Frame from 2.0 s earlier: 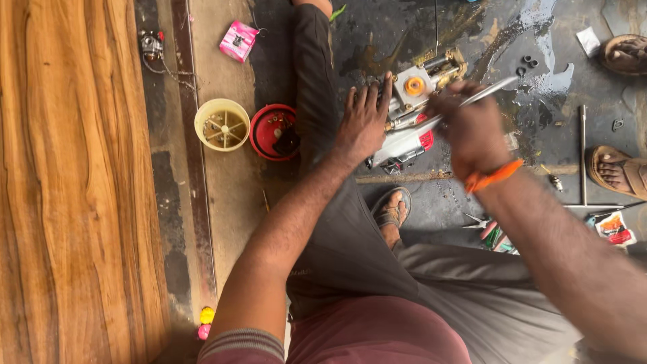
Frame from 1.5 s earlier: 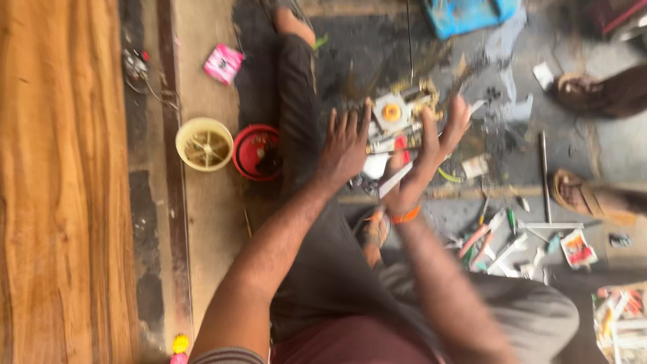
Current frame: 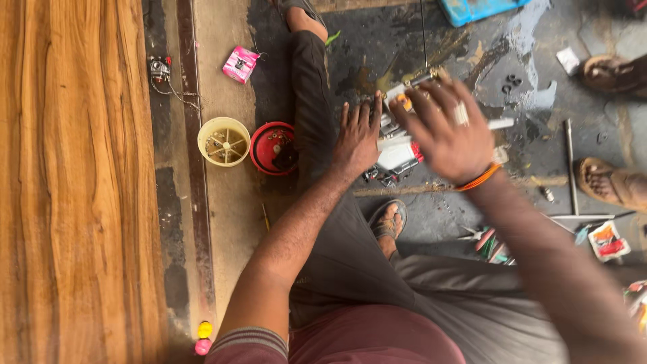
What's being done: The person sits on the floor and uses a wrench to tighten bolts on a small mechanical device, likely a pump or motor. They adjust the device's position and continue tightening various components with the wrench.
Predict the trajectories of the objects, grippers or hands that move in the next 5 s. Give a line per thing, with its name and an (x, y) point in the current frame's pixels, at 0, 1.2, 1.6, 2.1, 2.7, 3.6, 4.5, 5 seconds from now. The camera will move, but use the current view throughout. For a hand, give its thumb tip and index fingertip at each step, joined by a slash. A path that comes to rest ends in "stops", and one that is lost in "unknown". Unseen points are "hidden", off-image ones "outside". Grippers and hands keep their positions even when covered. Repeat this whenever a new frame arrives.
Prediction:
metal T-handle socket wrench: (440, 131) (442, 139) (445, 141) (465, 139) (465, 139) (495, 114) (485, 103) (486, 104)
left hand: (370, 136)/(374, 90) (371, 130)/(376, 91) (367, 136)/(370, 98) (392, 148)/(382, 149) (394, 148)/(384, 151) (396, 150)/(385, 149) (398, 151)/(385, 150) (395, 148)/(388, 145)
right hand: (414, 103)/(411, 78) (464, 111)/(447, 93) (431, 128)/(428, 97) (464, 105)/(440, 95) (513, 98)/(460, 143) (552, 79)/(506, 113) (499, 69)/(507, 61) (503, 66)/(509, 62)

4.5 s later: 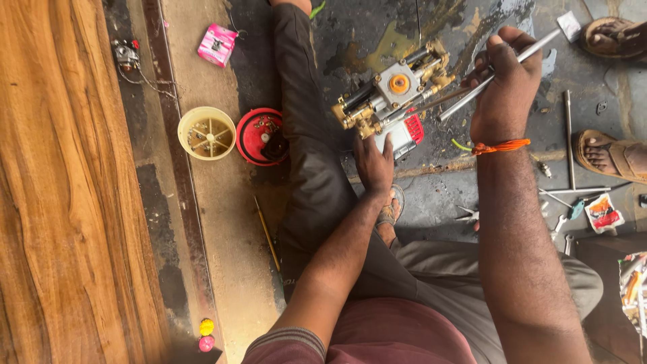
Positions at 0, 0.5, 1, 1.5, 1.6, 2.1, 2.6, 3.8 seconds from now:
metal T-handle socket wrench: (480, 83) (481, 84) (483, 84) (472, 84) (470, 83) hidden hidden (468, 96)
left hand: (390, 136)/(376, 136) (386, 134)/(378, 130) (385, 131)/(374, 125) (389, 127)/(375, 122) (389, 126)/(374, 122) (388, 125)/(374, 121) (385, 126)/(370, 124) (391, 145)/(383, 146)
right hand: (495, 45)/(504, 35) (500, 42)/(506, 36) (499, 45)/(508, 38) (504, 59)/(489, 68) (498, 67)/(483, 74) unknown

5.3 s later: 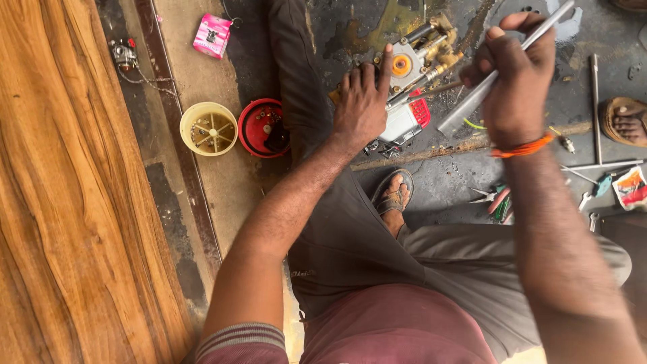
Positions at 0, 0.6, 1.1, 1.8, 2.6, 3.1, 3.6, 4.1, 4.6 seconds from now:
metal T-handle socket wrench: (490, 79) (473, 84) (477, 61) (480, 82) (499, 65) (508, 69) (486, 63) (505, 58) (492, 56)
small engine with brass pump head and red-white cover: (401, 91) (400, 95) (399, 96) (400, 95) (396, 93) (399, 94) (397, 96) (393, 96) (390, 103)
left hand: (375, 94)/(386, 46) (376, 99)/(388, 49) (376, 103)/(387, 54) (374, 102)/(386, 54) (370, 100)/(383, 52) (373, 100)/(386, 53) (373, 101)/(386, 57) (371, 110)/(382, 60) (365, 110)/(377, 60)
right hand: (479, 37)/(488, 25) (471, 33)/(466, 3) (539, 47)/(537, 6) (483, 60)/(475, 26) (516, 28)/(502, 4) (543, 42)/(548, 6) (492, 28)/outside (498, 39)/(480, 10) (512, 26)/(484, 29)

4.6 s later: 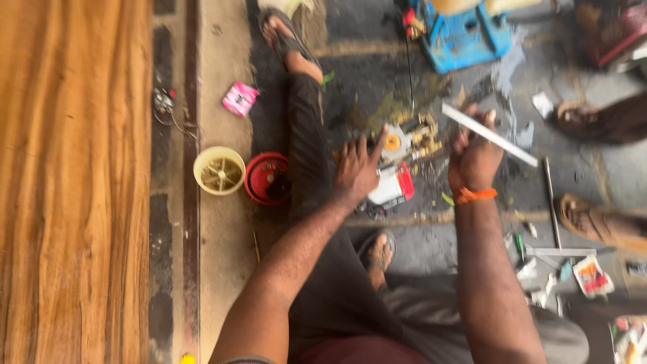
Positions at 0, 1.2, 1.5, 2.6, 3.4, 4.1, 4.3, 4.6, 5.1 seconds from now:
metal T-handle socket wrench: (480, 134) (476, 140) (475, 137) (468, 164) (500, 161) (441, 242) stops
left hand: (368, 165)/(383, 124) (376, 165)/(384, 122) (376, 163)/(384, 120) (375, 161)/(384, 120) (375, 163)/(384, 120) (377, 161)/(386, 121) (374, 159)/(387, 122) (381, 161)/(385, 122) (400, 200)/(388, 175)
right hand: (496, 114)/(474, 112) (510, 121)/(498, 117) (489, 129)/(524, 119) (462, 156)/(513, 144) (536, 135)/(499, 137) (441, 217)/(447, 223) (416, 191)/(424, 185) (397, 172)/(405, 167) (411, 211)/(413, 208)

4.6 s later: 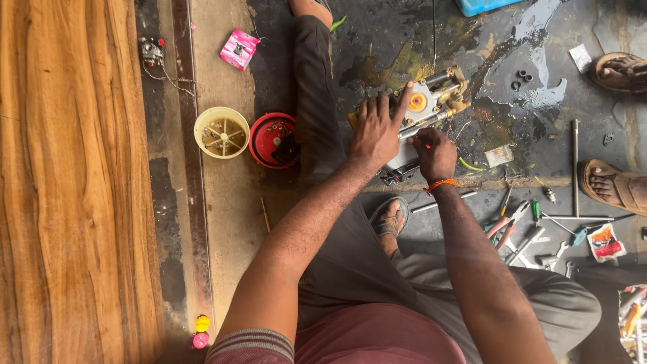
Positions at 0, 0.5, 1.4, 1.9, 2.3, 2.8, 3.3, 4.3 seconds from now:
metal T-handle socket wrench: (446, 207) (446, 207) (446, 207) (446, 207) (446, 207) (450, 208) (495, 211) (503, 91)
left hand: (396, 127)/(404, 83) (418, 172)/(405, 144) (356, 102)/(332, 67) (398, 132)/(428, 80) (405, 127)/(395, 75) (409, 160)/(394, 93) (388, 145)/(396, 82) (390, 131)/(397, 68)
right hand: (411, 139)/(419, 134) (426, 182)/(428, 179) (458, 220)/(467, 213) (456, 217)/(462, 213) (457, 211)/(465, 208) (456, 219)/(460, 215) (490, 177)/(492, 180) (531, 51)/(507, 81)

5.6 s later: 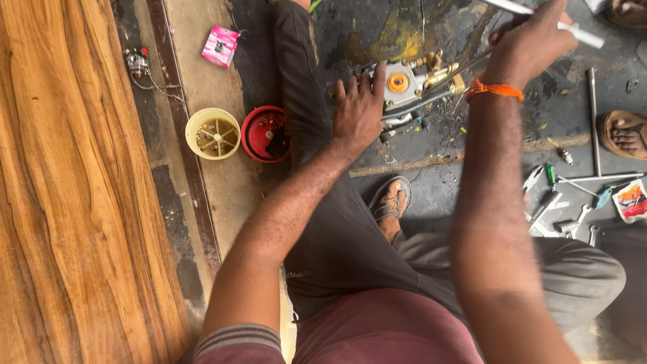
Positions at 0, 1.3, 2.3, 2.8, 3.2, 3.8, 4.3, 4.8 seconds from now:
metal T-handle socket wrench: (511, 42) (509, 50) (476, 44) (482, 47) (479, 35) (479, 53) (496, 33) (500, 21)
small engine with brass pump head and red-white cover: (402, 93) (398, 79) (394, 87) (393, 87) (392, 83) (393, 86) (390, 81) (396, 77)
left hand: (381, 111)/(376, 58) (372, 104)/(380, 42) (373, 110)/(374, 46) (368, 104)/(373, 48) (367, 104)/(375, 46) (367, 107)/(376, 46) (365, 104)/(371, 43) (370, 99)/(375, 37)
right hand: outside/(536, 15) (568, 36)/outside (522, 9)/outside (472, 17)/outside (558, 17)/(504, 24) outside outside outside

